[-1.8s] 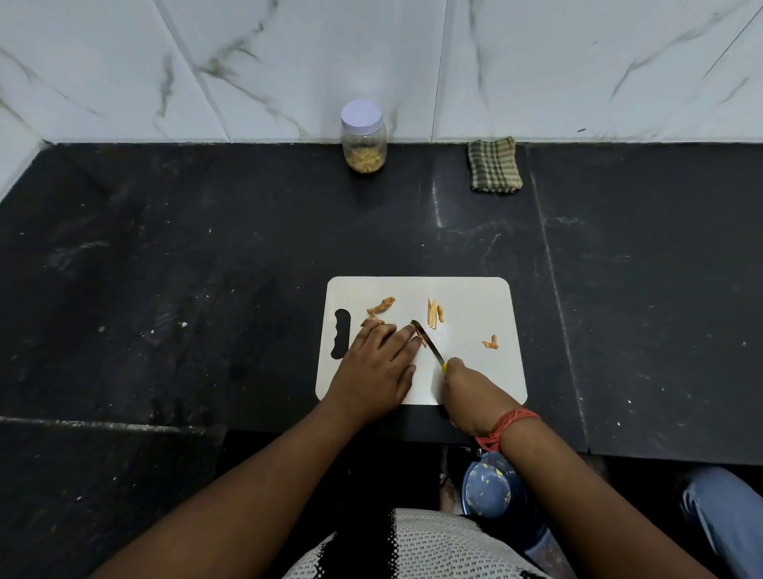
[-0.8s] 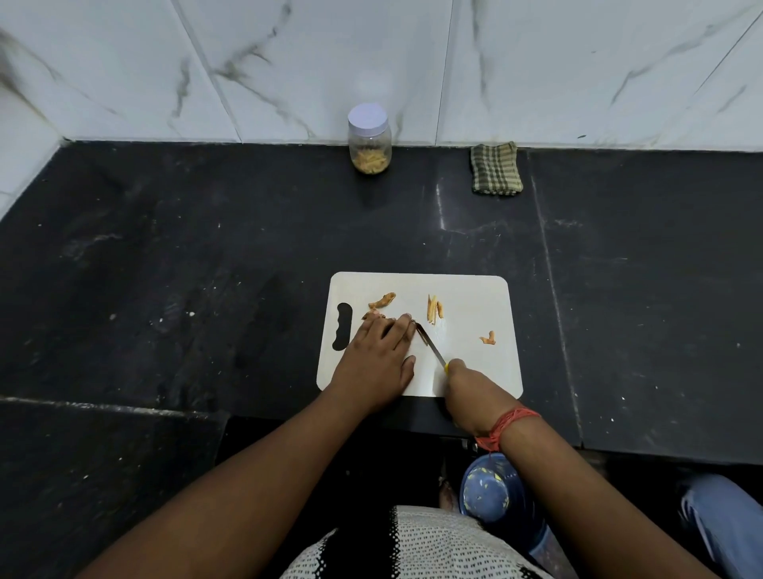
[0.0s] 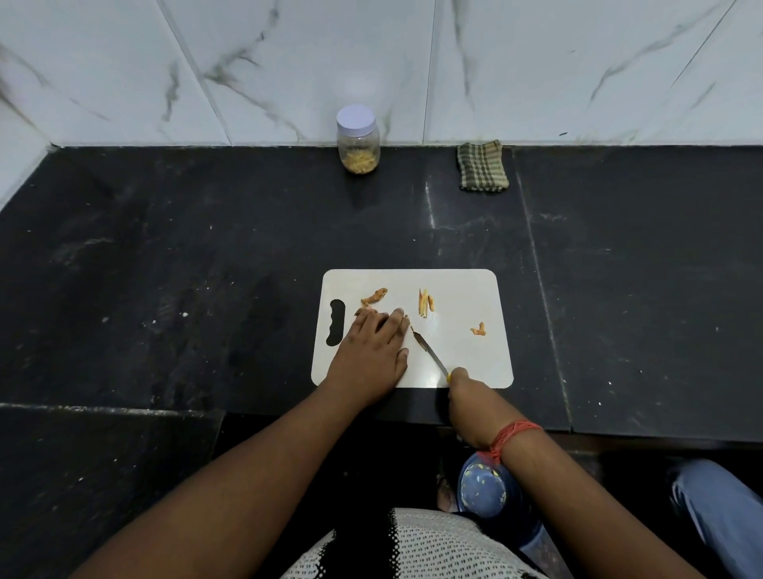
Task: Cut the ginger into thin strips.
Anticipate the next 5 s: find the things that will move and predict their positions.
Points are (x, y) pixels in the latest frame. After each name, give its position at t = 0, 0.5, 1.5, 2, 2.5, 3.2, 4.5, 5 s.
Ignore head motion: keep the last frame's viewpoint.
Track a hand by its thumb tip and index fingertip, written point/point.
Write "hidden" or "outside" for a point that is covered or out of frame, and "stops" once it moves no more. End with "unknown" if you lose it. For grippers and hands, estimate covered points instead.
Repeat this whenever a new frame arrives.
thin ginger slice: (409, 325) (414, 329) (419, 341) stops
left hand: (403, 349)/(399, 317) (404, 358)/(408, 327) (404, 359)/(404, 327) (410, 366)/(414, 338) (410, 366)/(412, 339) (414, 369)/(414, 337) (401, 343)/(413, 323) (410, 343)/(408, 324)
right hand: (464, 401)/(456, 392) (460, 402)/(454, 398) (444, 388)/(447, 397) (451, 394)/(447, 392) (450, 380)/(451, 386) (455, 387)/(455, 390) (462, 401)/(454, 390) (461, 400)/(455, 395)

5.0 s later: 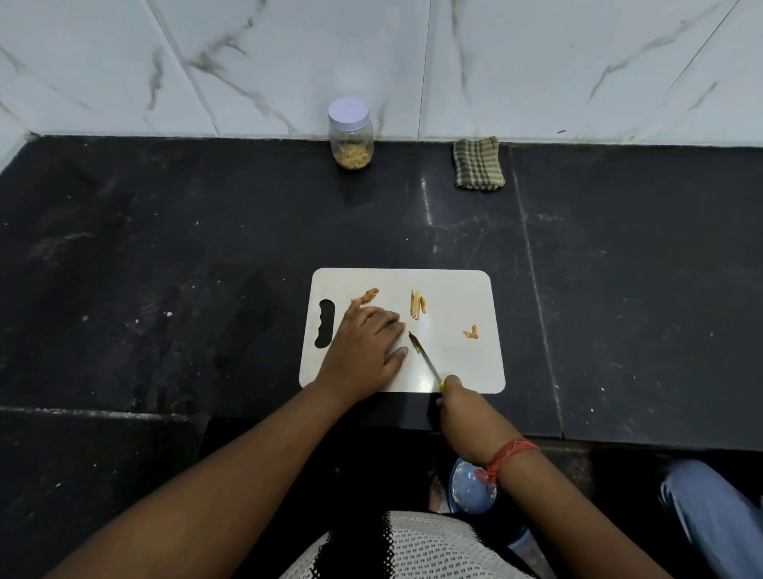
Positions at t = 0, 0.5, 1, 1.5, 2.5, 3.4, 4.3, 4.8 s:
yellow-handled knife: (434, 369) (433, 369) (433, 370) (434, 369) (436, 376) (447, 391) (462, 360) (472, 349)
thin ginger slice: (415, 344) (414, 343) (413, 343) (413, 343) hidden hidden (403, 325) (400, 305)
left hand: (402, 347)/(400, 327) (407, 340)/(403, 336) (404, 339)/(402, 340) (403, 338)/(402, 339) (409, 341)/(407, 345) (396, 343)/(401, 342) (398, 329)/(396, 319) (410, 348)/(424, 337)
right hand: (452, 406)/(446, 401) (451, 406)/(446, 400) (448, 404)/(445, 401) (453, 403)/(447, 399) (451, 414)/(447, 412) (442, 418)/(444, 427) (454, 385)/(458, 402) (464, 374)/(466, 386)

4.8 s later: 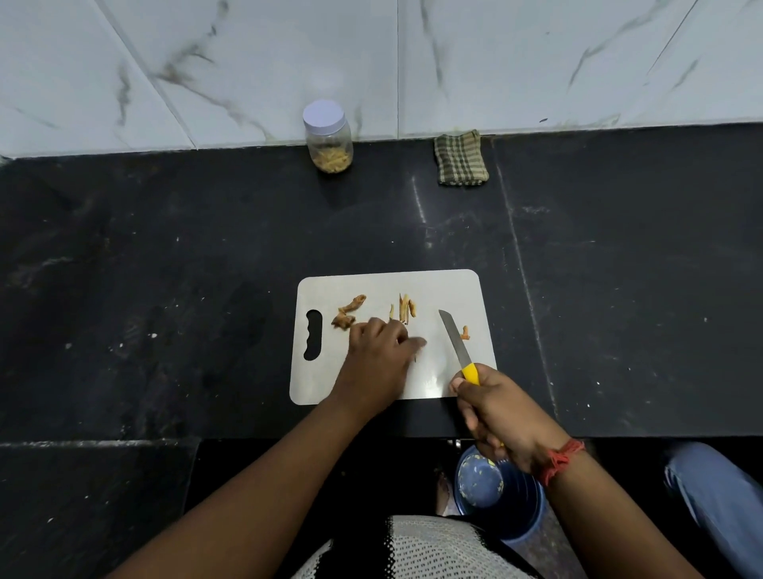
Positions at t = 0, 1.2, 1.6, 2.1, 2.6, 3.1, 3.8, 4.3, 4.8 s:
yellow-handled knife: (461, 353) (451, 341) (443, 336) (443, 336) (449, 337) (445, 331) (425, 328) (424, 324) (440, 328)
left hand: (401, 354)/(415, 342) (378, 299)/(383, 294) (396, 352)/(395, 347) (397, 325)/(388, 323) (369, 313)/(366, 312) (383, 305)/(382, 303) (334, 319)/(335, 314) (375, 313)/(374, 314) (390, 298)/(380, 300)
right hand: (455, 380)/(457, 392) (444, 369)/(444, 379) (436, 364)/(436, 374) (435, 364)/(437, 376) (442, 364)/(442, 376) (437, 360)/(438, 372) (420, 358)/(421, 369) (416, 351)/(416, 361) (432, 357)/(432, 367)

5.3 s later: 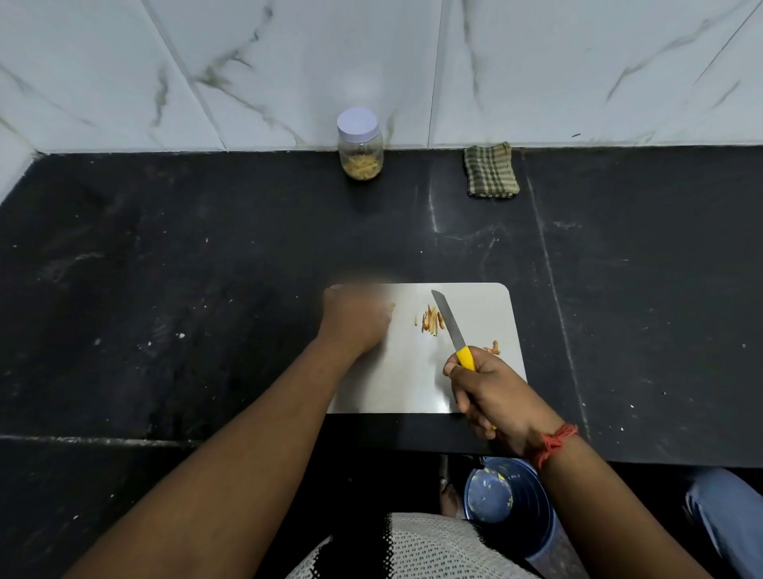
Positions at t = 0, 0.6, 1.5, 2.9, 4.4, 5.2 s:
yellow-handled knife: (457, 337) (458, 343) (438, 371) (429, 363) (426, 367) (421, 366)
left hand: (389, 301)/(382, 304) (392, 335)/(394, 322) (393, 342)/(396, 337) (405, 349)/(397, 348) (395, 343)/(395, 345) (394, 345)/(394, 348)
right hand: (449, 365)/(449, 377) (452, 373)/(453, 384) (444, 396)/(446, 404) (442, 392)/(442, 394) (436, 395)/(437, 393) (445, 402)/(434, 389)

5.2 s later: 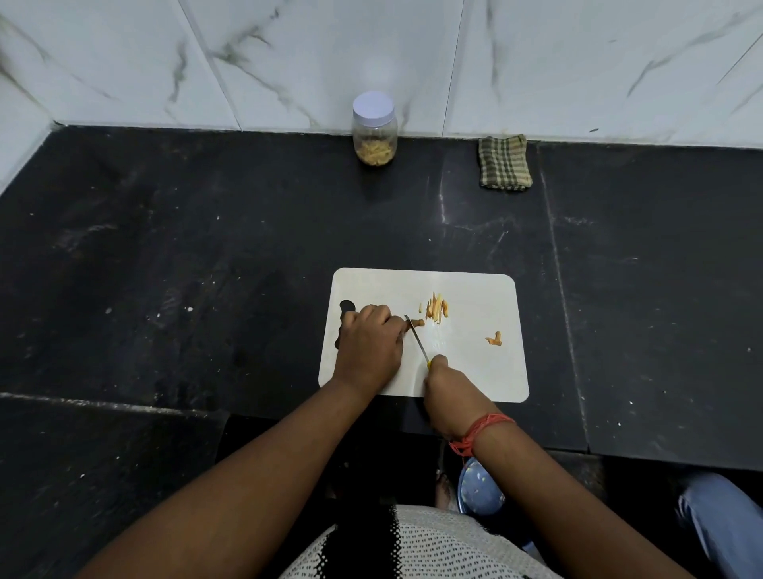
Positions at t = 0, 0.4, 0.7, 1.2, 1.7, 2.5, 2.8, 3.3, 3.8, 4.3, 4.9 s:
yellow-handled knife: (423, 351) (426, 358) (426, 359) (424, 365) (436, 376) (460, 355) (489, 358) (477, 342) (477, 340) (491, 343) (488, 336)
left hand: (398, 329)/(397, 332) (399, 333)/(399, 332) (402, 329)/(397, 330) (399, 331)/(398, 333) (400, 332)/(397, 331) (420, 297)/(420, 301) (428, 297)/(428, 297) (413, 329)/(412, 324) (415, 300)/(416, 301) (421, 285)/(420, 282) (427, 269)/(424, 268)
right hand: (444, 388)/(435, 375) (444, 396)/(436, 381) (442, 398)/(435, 382) (442, 408)/(432, 397) (439, 406)/(436, 411) (454, 379)/(460, 393) (481, 382)/(488, 396) (470, 364)/(476, 378) (469, 363)/(475, 376) (484, 365)/(488, 378) (481, 360)/(484, 370)

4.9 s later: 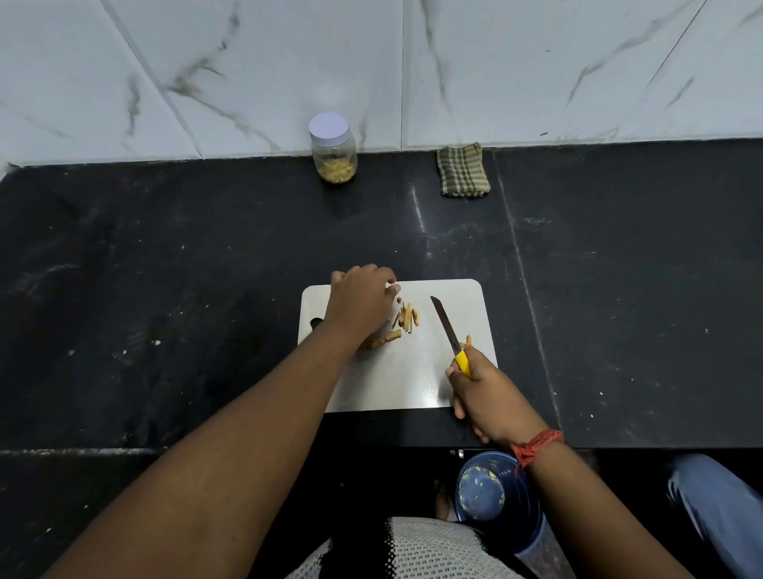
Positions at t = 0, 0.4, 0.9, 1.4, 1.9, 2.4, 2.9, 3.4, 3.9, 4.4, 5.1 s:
yellow-handled knife: (454, 341) (442, 341) (440, 344) (425, 366) (428, 372) (420, 374) (402, 373) (399, 372) (398, 374) (407, 391) (403, 375)
long ginger root piece: (392, 337) (392, 337) (395, 343) (393, 346) (391, 350) (380, 348) stops
left hand: (393, 280)/(391, 280) (372, 335)/(365, 336) (395, 342)/(384, 339) (381, 364)/(393, 347) (384, 355)/(391, 345) (373, 358)/(373, 345) (383, 370)/(380, 352) (379, 384)/(379, 350) stops
right hand: (450, 366)/(453, 376) (438, 363)/(444, 375) (436, 366)/(441, 378) (426, 389)/(431, 401) (428, 394)/(434, 406) (419, 396)/(425, 407) (404, 397)/(406, 405) (416, 414)/(409, 407) (410, 421)/(408, 396) (429, 436)/(423, 430) (404, 400)/(405, 410)

